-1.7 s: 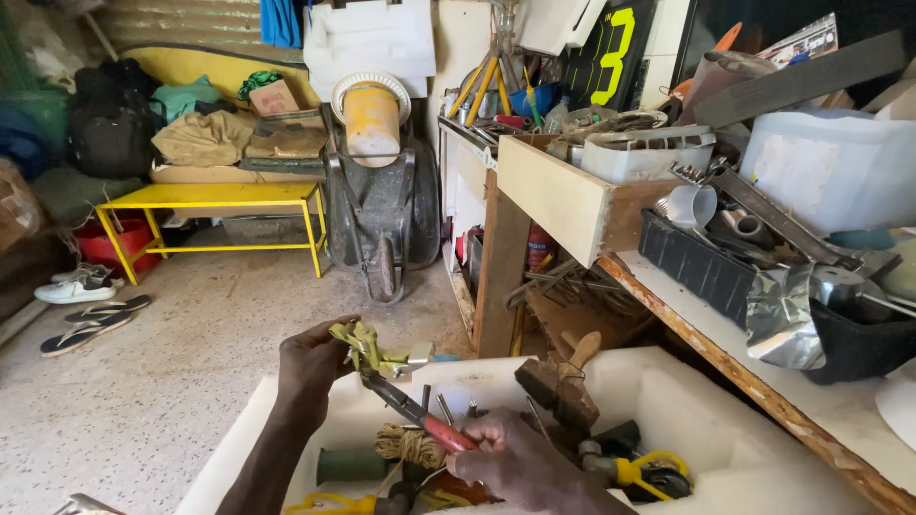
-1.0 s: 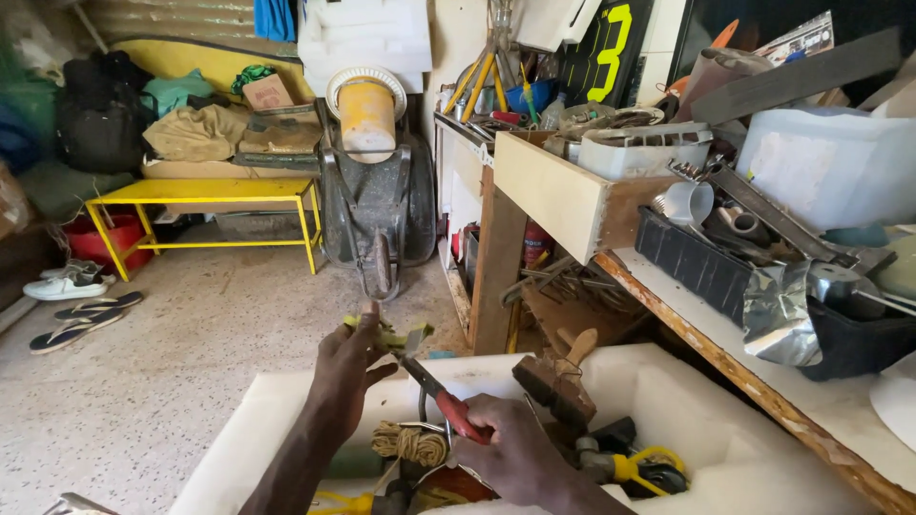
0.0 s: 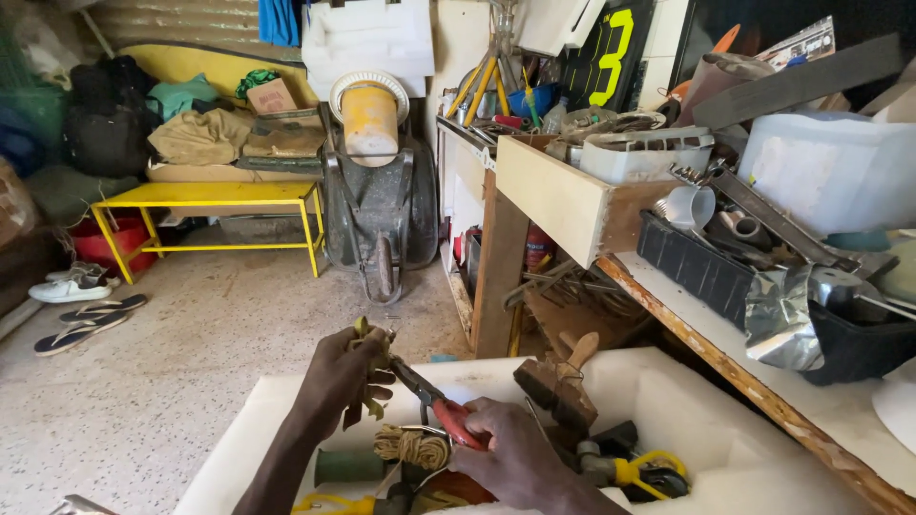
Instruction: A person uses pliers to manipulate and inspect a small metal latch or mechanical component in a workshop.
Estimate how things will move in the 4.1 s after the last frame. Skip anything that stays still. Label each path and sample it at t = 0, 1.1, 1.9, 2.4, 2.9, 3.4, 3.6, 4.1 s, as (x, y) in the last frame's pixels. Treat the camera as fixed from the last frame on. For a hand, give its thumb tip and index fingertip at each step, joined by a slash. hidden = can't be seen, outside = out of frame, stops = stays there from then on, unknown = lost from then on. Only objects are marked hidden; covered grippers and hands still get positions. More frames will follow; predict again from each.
red-handled pliers: (444, 408) (448, 405) (460, 398) (462, 390) (454, 386) (443, 409) (450, 407) (469, 402)
olive-green metal spray gun body: (369, 358) (340, 344) (366, 345) (363, 341) (372, 343) (329, 368) (335, 379) (350, 405)
left hand: (380, 331)/(389, 351) (348, 320)/(361, 307) (380, 351)/(398, 328) (376, 344)/(392, 317) (355, 322)/(374, 327) (329, 329)/(377, 327) (337, 342)/(391, 339) (362, 373)/(368, 399)
right hand: (449, 455)/(482, 460) (470, 417)/(435, 423) (489, 391)/(435, 408) (492, 386)/(509, 422) (479, 394)/(445, 411) (452, 440)/(461, 450) (476, 427)/(502, 437) (492, 399)/(507, 401)

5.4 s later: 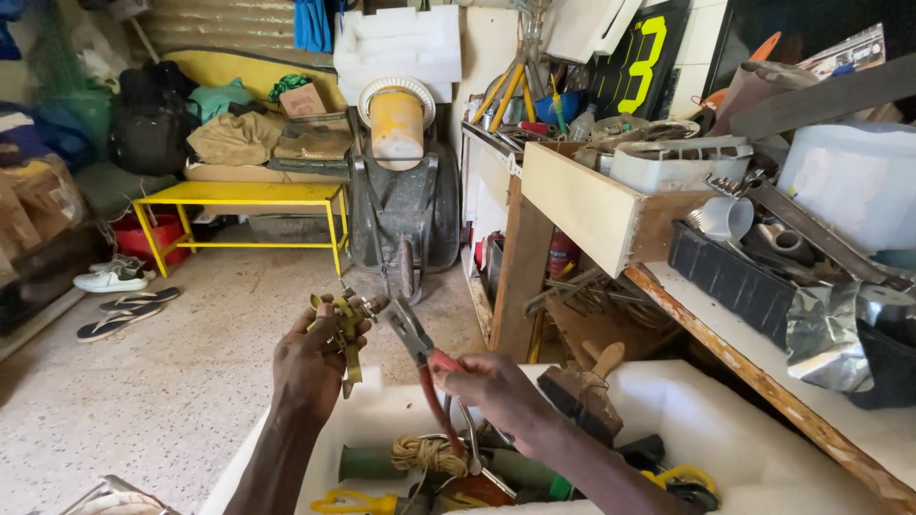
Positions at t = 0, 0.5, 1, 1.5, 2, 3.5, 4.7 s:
red-handled pliers: (437, 368) (411, 375) (430, 371) (432, 379) (444, 386) (444, 390) (441, 405)
olive-green metal spray gun body: (348, 329) (344, 326) (356, 329) (347, 340) (346, 368) (367, 336) (350, 337)
left hand: (334, 310)/(337, 304) (320, 311)/(327, 297) (336, 314)/(348, 299) (331, 308)/(348, 314) (350, 323)/(363, 349) (362, 319)/(374, 303) (348, 317)/(356, 301)
right hand: (439, 383)/(455, 400) (425, 376)/(399, 368) (438, 372)/(422, 375) (435, 408)/(433, 423) (445, 405)/(449, 391) (443, 378)/(464, 401) (430, 406)/(433, 430)

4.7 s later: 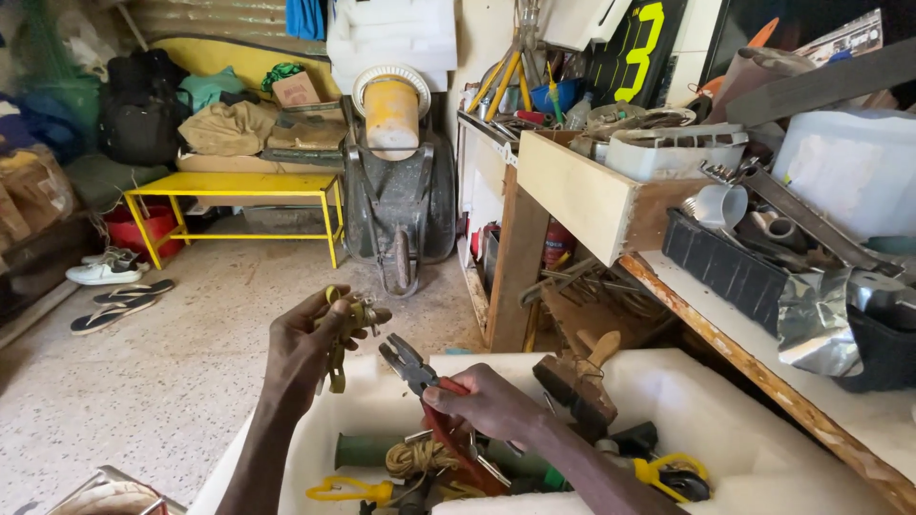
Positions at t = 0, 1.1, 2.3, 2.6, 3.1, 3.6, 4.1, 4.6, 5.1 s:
red-handled pliers: (437, 393) (437, 379) (484, 340) (471, 367) (455, 374) (437, 391) (438, 383) (447, 372) (455, 364)
olive-green metal spray gun body: (345, 326) (364, 322) (388, 382) (362, 343) (360, 326) (368, 324) (373, 325) (369, 335) (357, 365)
left hand: (343, 307)/(351, 291) (353, 301)/(364, 291) (398, 347)/(420, 359) (351, 307)/(371, 307) (345, 305)/(358, 293) (359, 308)/(371, 293) (365, 311)/(378, 298) (352, 299)/(367, 323) (365, 315)/(391, 339)
right hand: (426, 395)/(429, 418) (438, 353)/(457, 391) (464, 343)/(494, 363) (453, 365)/(465, 387) (439, 376)/(440, 398) (427, 380)/(451, 411) (430, 362)/(454, 408) (422, 380)/(441, 404) (452, 376)/(459, 356)

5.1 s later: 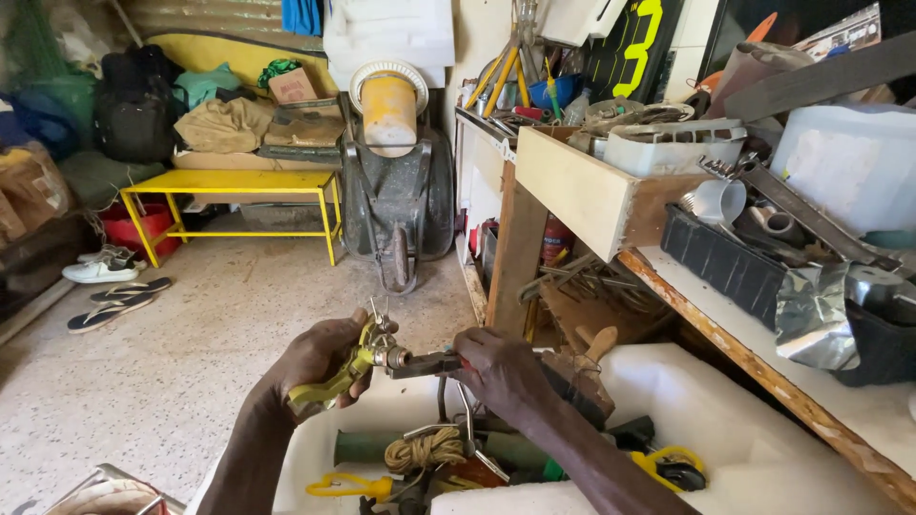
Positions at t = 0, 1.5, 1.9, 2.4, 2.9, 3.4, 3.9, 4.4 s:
red-handled pliers: (452, 362) (434, 393) (439, 384) (441, 377) (444, 376) (450, 383) (450, 402) (416, 486)
olive-green metal spray gun body: (353, 363) (366, 326) (373, 328) (374, 337) (360, 358) (360, 343) (347, 335) (362, 340)
left hand: (361, 314)/(388, 337) (355, 303)/(371, 292) (366, 307)/(381, 297) (357, 302)/(378, 299) (361, 305)/(395, 322) (349, 312)/(364, 326) (327, 302)/(349, 307) (345, 303)/(364, 314)
right hand: (449, 374)/(456, 354) (417, 394)/(434, 418) (424, 373)/(420, 416) (408, 377)/(430, 424) (421, 393)/(455, 394) (420, 399)/(461, 411) (437, 426)/(461, 421) (419, 503)/(455, 476)

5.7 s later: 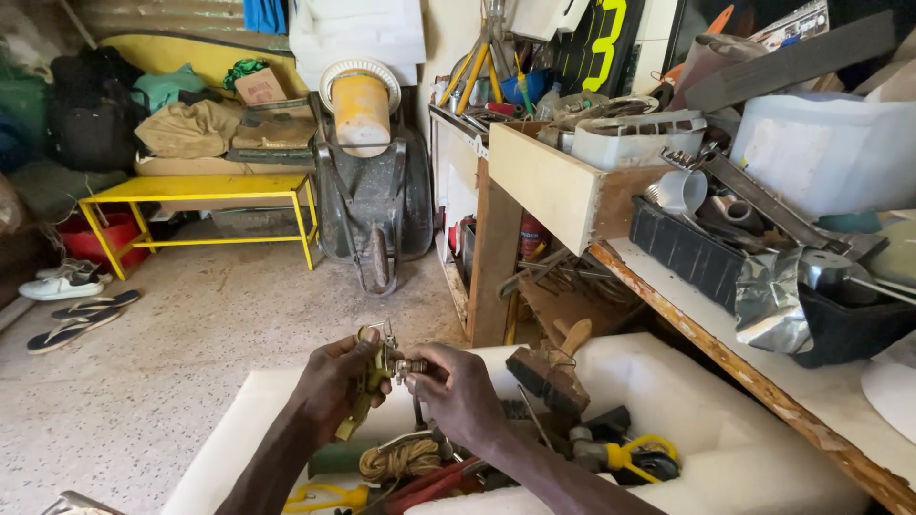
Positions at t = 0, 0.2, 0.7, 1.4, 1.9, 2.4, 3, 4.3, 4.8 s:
olive-green metal spray gun body: (372, 372) (370, 371) (350, 354) (372, 324) (349, 353) stops
left hand: (379, 339)/(390, 356) (381, 338)/(388, 354) (348, 322)/(361, 339) (367, 278)/(380, 305) (320, 298)/(354, 342) (319, 301)/(351, 335) (323, 303)/(351, 347) (319, 315)/(351, 346) (322, 309)/(357, 343)
right hand: (407, 384)/(402, 353) (407, 382)/(410, 364) (381, 345)/(378, 348) (407, 306)/(403, 320) (383, 325)/(380, 317) (382, 340)/(382, 341) (385, 347)/(384, 354) (377, 367)/(385, 354) (384, 343)/(377, 344)

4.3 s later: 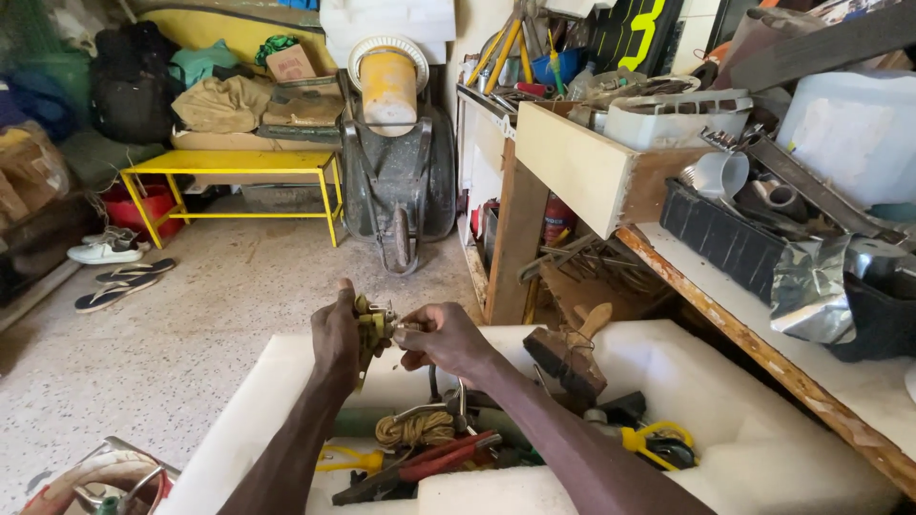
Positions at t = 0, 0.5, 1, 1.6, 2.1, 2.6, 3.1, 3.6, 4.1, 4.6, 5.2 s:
right hand: (395, 336)/(403, 325) (403, 313)/(396, 315) (402, 326)/(399, 327) (389, 352)/(396, 323) (388, 343)/(391, 328) (390, 325)/(389, 337) (399, 349)/(398, 326) (389, 323)/(387, 329) (390, 349)/(398, 314) (393, 350)/(400, 324) (397, 316)/(390, 325)

